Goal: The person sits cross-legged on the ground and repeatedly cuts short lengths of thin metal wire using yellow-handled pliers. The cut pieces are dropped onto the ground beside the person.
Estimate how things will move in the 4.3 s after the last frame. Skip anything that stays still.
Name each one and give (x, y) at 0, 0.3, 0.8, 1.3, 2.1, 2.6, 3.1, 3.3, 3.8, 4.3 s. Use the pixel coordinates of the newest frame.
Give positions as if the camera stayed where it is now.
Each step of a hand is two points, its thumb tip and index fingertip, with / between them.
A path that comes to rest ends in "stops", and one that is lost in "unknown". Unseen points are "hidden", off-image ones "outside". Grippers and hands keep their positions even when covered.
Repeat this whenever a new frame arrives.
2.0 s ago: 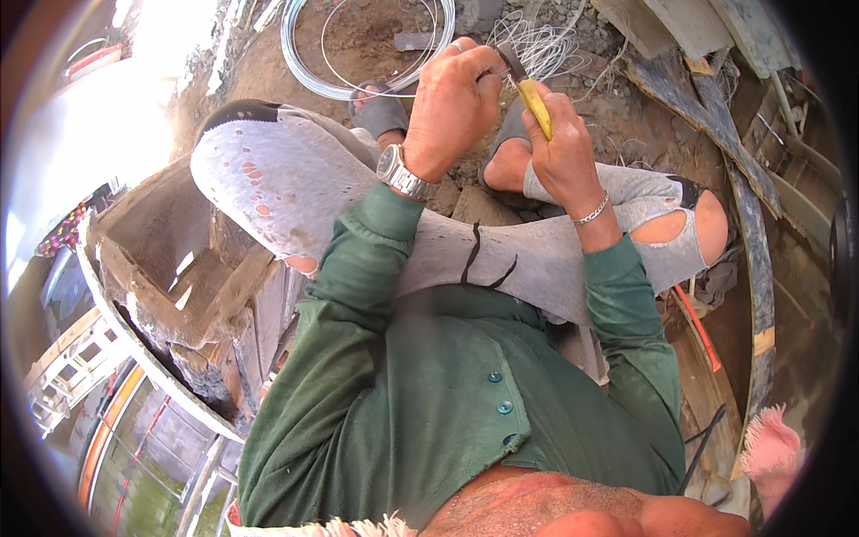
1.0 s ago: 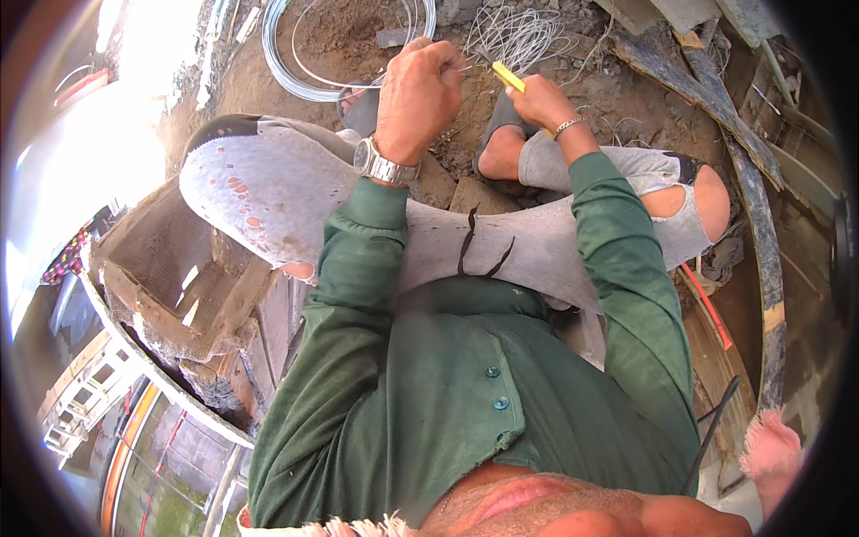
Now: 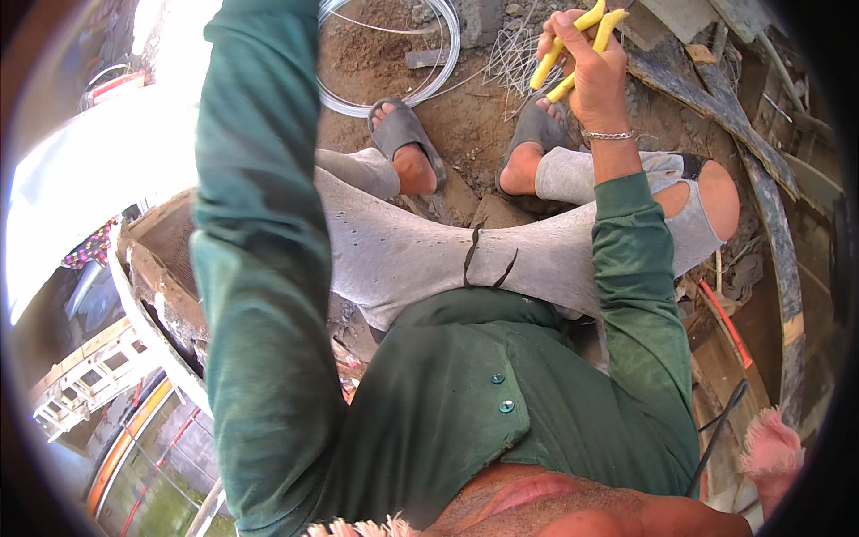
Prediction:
yellow-handled pliers: (588, 30) (573, 42) (600, 40) (584, 43) (543, 57) (540, 59) (641, 28) (575, 67) (531, 114) (531, 106)
thin metal wire strand: (383, 30) (488, 116) (405, 131) (416, 149) (417, 136) (416, 140) (409, 122) (388, 127) (400, 125) (412, 125)
right hand: (558, 15)/(559, 17) (532, 43)/(531, 36) (570, 33)/(563, 26) (554, 42)/(547, 38) (512, 69)/(517, 80) (513, 74)/(519, 82) (616, 9)/(614, 18) (556, 78)/(558, 87) (534, 127)/(537, 106) (536, 123)/(539, 103)

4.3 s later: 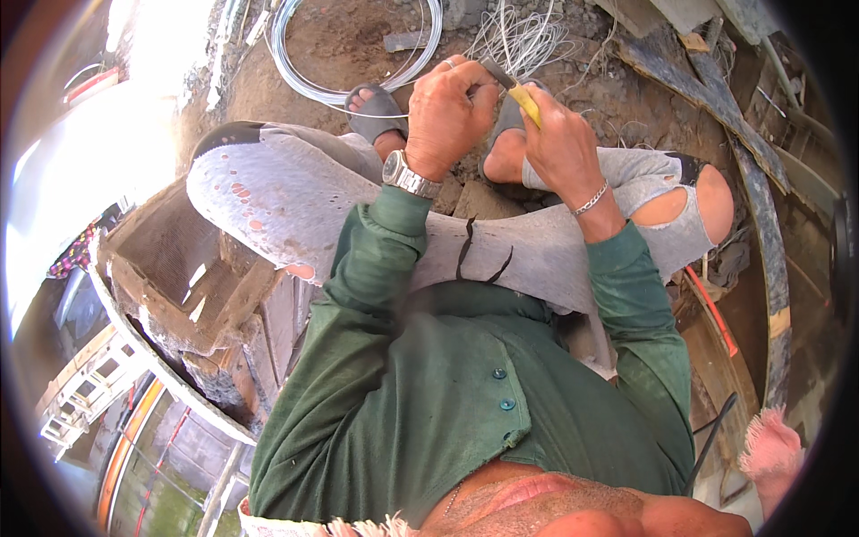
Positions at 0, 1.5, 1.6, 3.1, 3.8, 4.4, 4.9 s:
yellow-handled pliers: (519, 94) (531, 45) (542, 40) (528, 55) (608, 30) (647, 26) (530, 90)
thin metal wire strand: (392, 117) (386, 143) (386, 139) (395, 139) (385, 107) (370, 124) (378, 115)
left hand: (489, 85)/(486, 87) (480, 83)/(485, 61) (480, 88)/(485, 68) (485, 95)/(490, 78) (491, 100)/(485, 61) (478, 94)/(490, 73) (472, 68)/(485, 56)
right hand: (525, 112)/(528, 91) (502, 50)/(500, 51) (512, 43)/(507, 42) (498, 65)/(503, 79) (577, 26)/(568, 32) outside/(625, 3) (529, 108)/(531, 90)

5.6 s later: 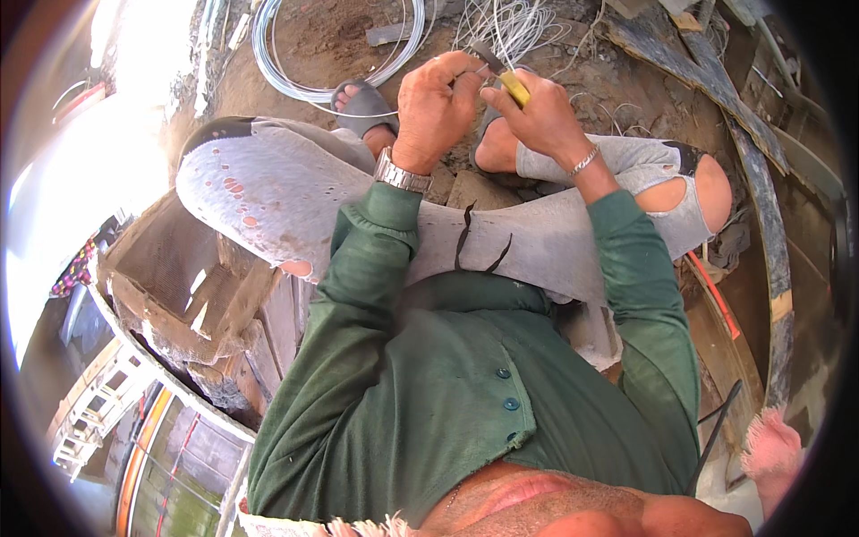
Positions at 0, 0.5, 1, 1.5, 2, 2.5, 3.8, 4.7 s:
yellow-handled pliers: (509, 81) (495, 64) (524, 46) (610, 25) (523, 43) (520, 57) (513, 67) (500, 75)
thin metal wire strand: (381, 115) (364, 123) (382, 118) (498, 88) (431, 113) (381, 111) (340, 110) (367, 100)
left hand: (474, 74)/(483, 69) (442, 73)/(451, 64) (465, 58)/(471, 30) (466, 102)/(474, 93) (525, 151)/(535, 143) (485, 79)/(475, 66) (456, 62)/(454, 57) (467, 66)/(462, 69)
right hand: (489, 91)/(504, 87) (499, 81)/(514, 80) (489, 47)/(482, 49) (593, 10)/(583, 7) (505, 50)/(500, 56) (492, 61)/(493, 72) (510, 78)/(515, 69) (492, 84)/(497, 67)

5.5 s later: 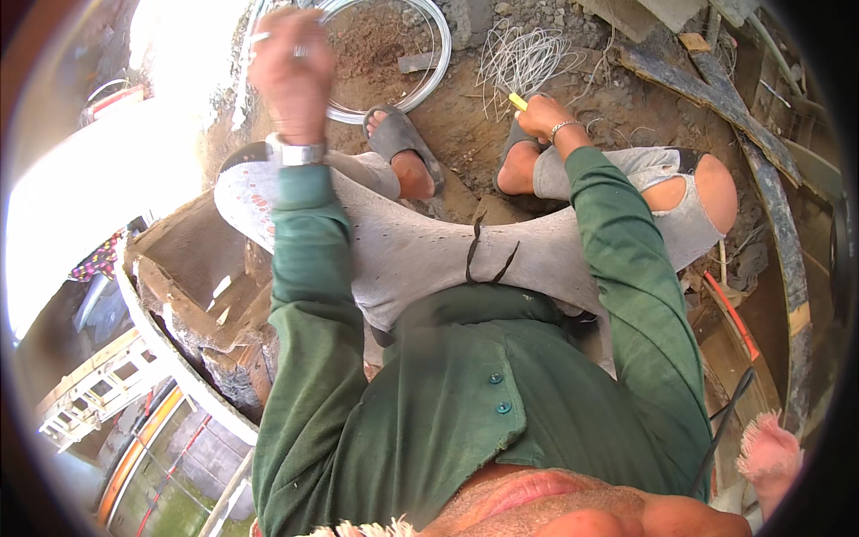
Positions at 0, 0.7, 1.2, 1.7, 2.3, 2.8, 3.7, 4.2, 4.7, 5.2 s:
yellow-handled pliers: (515, 99) (506, 55) (506, 48) (553, 18) (582, 42) (598, 44) (551, 65) (545, 67) (650, 19) (670, 56)
thin metal wire strand: (349, 110) hidden hidden (429, 106) (509, 141) (545, 91) (438, 147) (415, 155) (529, 106) (488, 78)
right hand: (516, 114)/(528, 117) (488, 58)/(499, 80) (487, 46)/(495, 72) (521, 14)/(515, 15) (554, 39)/(552, 41) (564, 38)/(567, 40) (525, 72)/(526, 77) (521, 78)/(530, 83) (628, 0)/(626, 14) (715, 47)/(640, 23)

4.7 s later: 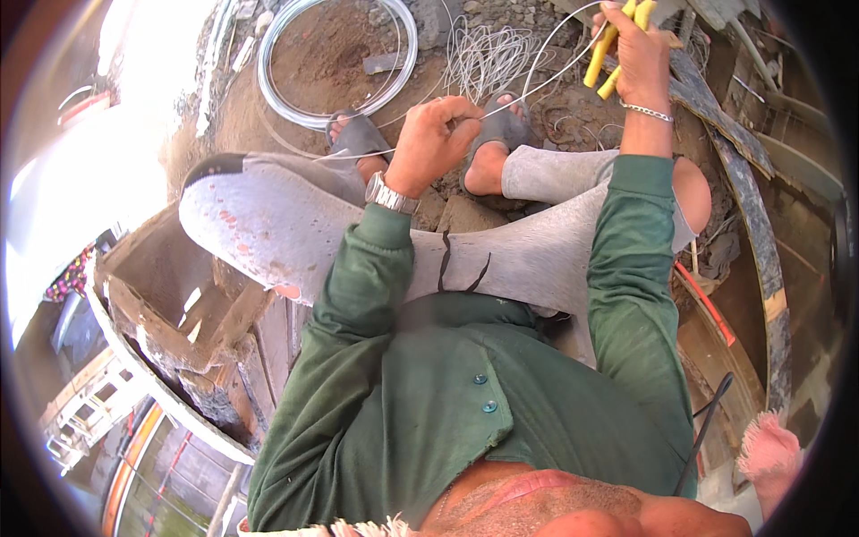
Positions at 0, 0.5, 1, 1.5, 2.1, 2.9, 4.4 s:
yellow-handled pliers: (627, 21) (656, 71) (630, 181) (516, 86) (493, 89) (470, 93) (484, 86)
thin metal wire strand: (499, 109) (457, 81) (471, 49) (442, 51) (453, 56) (449, 63) (454, 79)
left hand: (476, 124)/(479, 118) (444, 95)/(450, 85) (452, 82)/(459, 58) (426, 68)/(443, 54) (434, 78)/(448, 62) (441, 69)/(458, 56) (447, 86)/(460, 79)
right hand: (606, 3)/(601, 16) (705, 66)/(628, 36) (595, 246)/(523, 184) (507, 114)/(501, 100) (502, 115)/(500, 84) (486, 139)/(473, 89) (477, 104)/(494, 106)

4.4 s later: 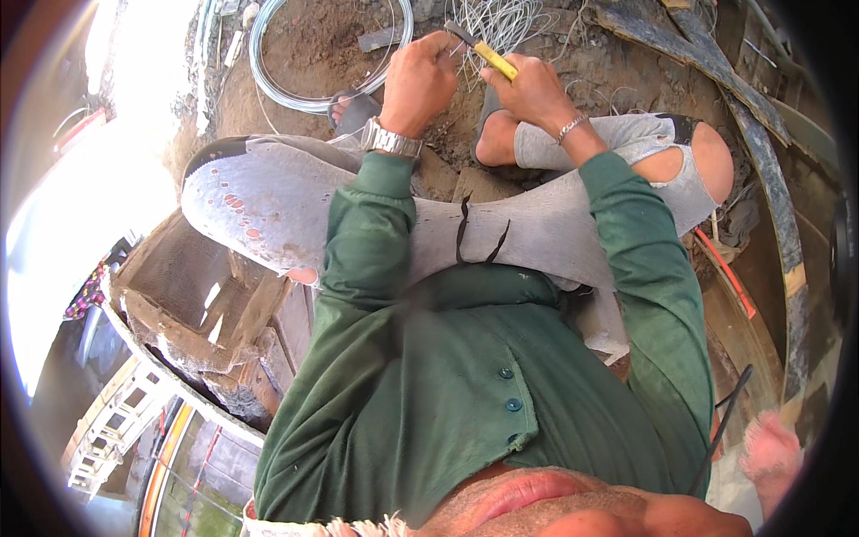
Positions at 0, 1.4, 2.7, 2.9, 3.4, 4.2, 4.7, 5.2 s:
yellow-handled pliers: (487, 54) (578, 11) (535, 26) (519, 30) (508, 37) (507, 55) (490, 65) (486, 64)
thin metal wire strand: (454, 50) (366, 126) (387, 121) (388, 136) (373, 140) (344, 107) (352, 102) (362, 101)
left hand: (447, 57)/(460, 49) (464, 76)/(460, 74) (479, 69)/(486, 56) (473, 70)/(476, 53) (481, 78)/(462, 49) (438, 59)/(437, 55) (441, 51)/(438, 52) (453, 59)/(449, 60)
right hand: (481, 73)/(500, 74) outside (507, 23)/(500, 37) (489, 41)/(491, 53) (478, 55)/(485, 61) (502, 66)/(506, 61) (496, 79)/(494, 57) (484, 79)/(492, 70)

